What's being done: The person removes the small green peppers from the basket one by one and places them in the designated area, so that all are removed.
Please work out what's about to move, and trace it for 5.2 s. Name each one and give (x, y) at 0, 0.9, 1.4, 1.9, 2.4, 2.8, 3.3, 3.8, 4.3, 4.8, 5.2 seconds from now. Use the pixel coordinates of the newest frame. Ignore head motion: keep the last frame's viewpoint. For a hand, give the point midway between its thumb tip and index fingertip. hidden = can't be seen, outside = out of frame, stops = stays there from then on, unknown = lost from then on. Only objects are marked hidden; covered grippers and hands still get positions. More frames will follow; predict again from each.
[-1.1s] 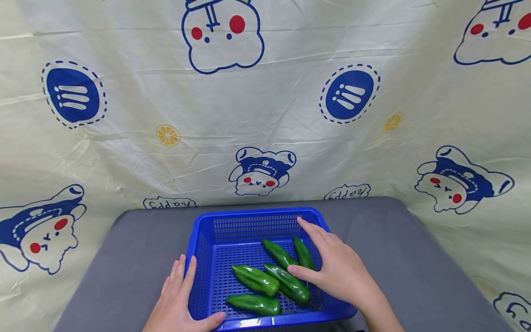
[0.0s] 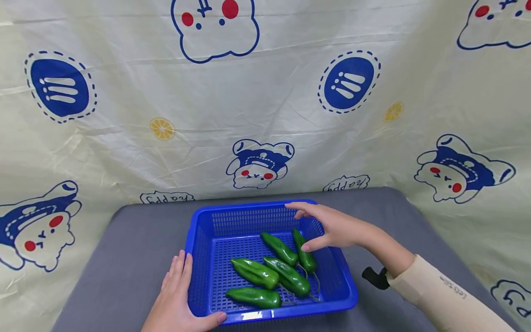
green pepper: (280, 249) (279, 245) (281, 246) (287, 233) (325, 211) (361, 216) (366, 234) (369, 240) (363, 231) stops
right hand: (302, 224) (281, 246) (282, 250) (284, 236) (318, 216) (355, 217) (361, 234) (360, 241) (356, 214) (316, 212) (297, 231)

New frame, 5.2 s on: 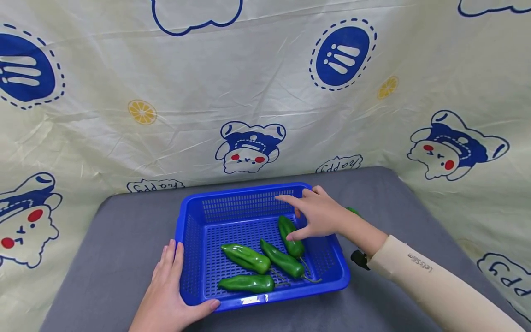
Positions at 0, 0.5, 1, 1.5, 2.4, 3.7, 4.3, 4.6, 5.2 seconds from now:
green pepper: (291, 237) (291, 237) (293, 239) (287, 235) (294, 209) (347, 227) (339, 217) stops
right hand: (290, 217) (286, 235) (290, 240) (286, 238) (298, 208) (344, 226) (342, 208) (323, 196) (280, 236)

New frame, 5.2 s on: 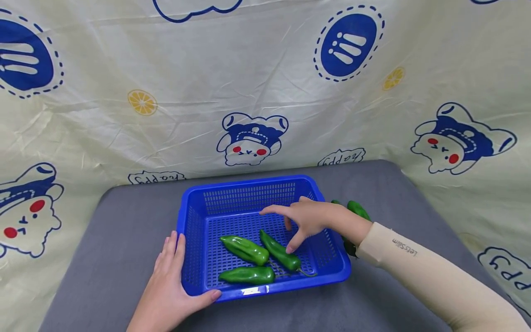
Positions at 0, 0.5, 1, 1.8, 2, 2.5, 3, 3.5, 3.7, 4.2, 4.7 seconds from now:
green pepper: (280, 252) (280, 252) (280, 252) (278, 238) (279, 233) (290, 218) (323, 203) (366, 204) (376, 205) (391, 218) (388, 222)
right hand: (282, 229) (279, 240) (279, 250) (279, 236) (280, 230) (292, 214) (325, 197) (365, 199) (377, 200) (390, 211) (388, 216)

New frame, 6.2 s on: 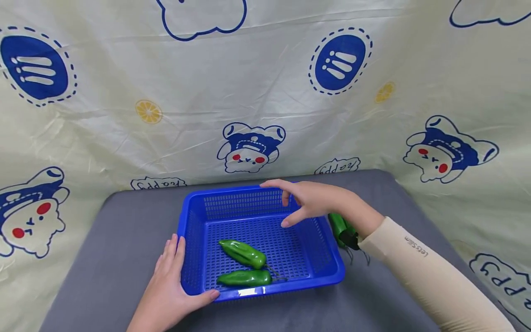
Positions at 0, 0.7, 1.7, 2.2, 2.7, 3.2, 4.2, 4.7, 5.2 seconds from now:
light green pepper: (243, 254) (243, 254) (239, 253) (242, 249) (239, 211) (281, 203) (357, 266) (356, 267) (344, 274)
right hand: (280, 204) (247, 244) (243, 258) (243, 253) (242, 215) (289, 207) (363, 262) (358, 267) (364, 235)

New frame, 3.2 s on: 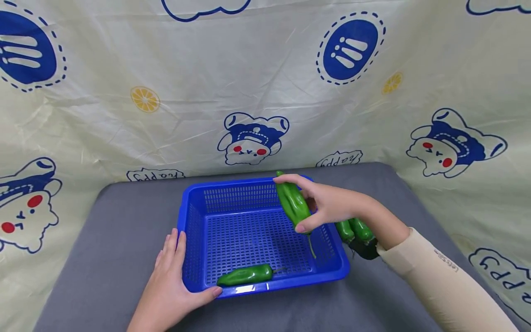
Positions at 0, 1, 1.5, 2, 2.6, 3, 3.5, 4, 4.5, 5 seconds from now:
light green pepper: (294, 203) (370, 267) (370, 269) (366, 281) stops
green pepper: (246, 275) (246, 275) (246, 275) (246, 275) (246, 275) (246, 275) (246, 275) (246, 275) (242, 271) (248, 231)
right hand: (294, 203) (366, 258) (361, 262) (368, 231) (296, 204) (262, 232) (251, 257) (252, 272) (254, 270) (251, 237)

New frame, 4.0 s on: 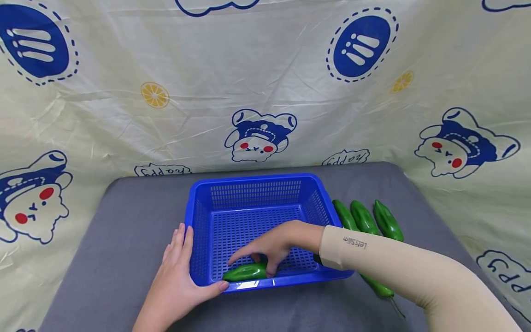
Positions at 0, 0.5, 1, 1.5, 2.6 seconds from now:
green pepper: (250, 272) (248, 267) (254, 228) (281, 201) (396, 261)
right hand: (258, 268) (260, 267) (258, 234) (279, 206) (389, 254)

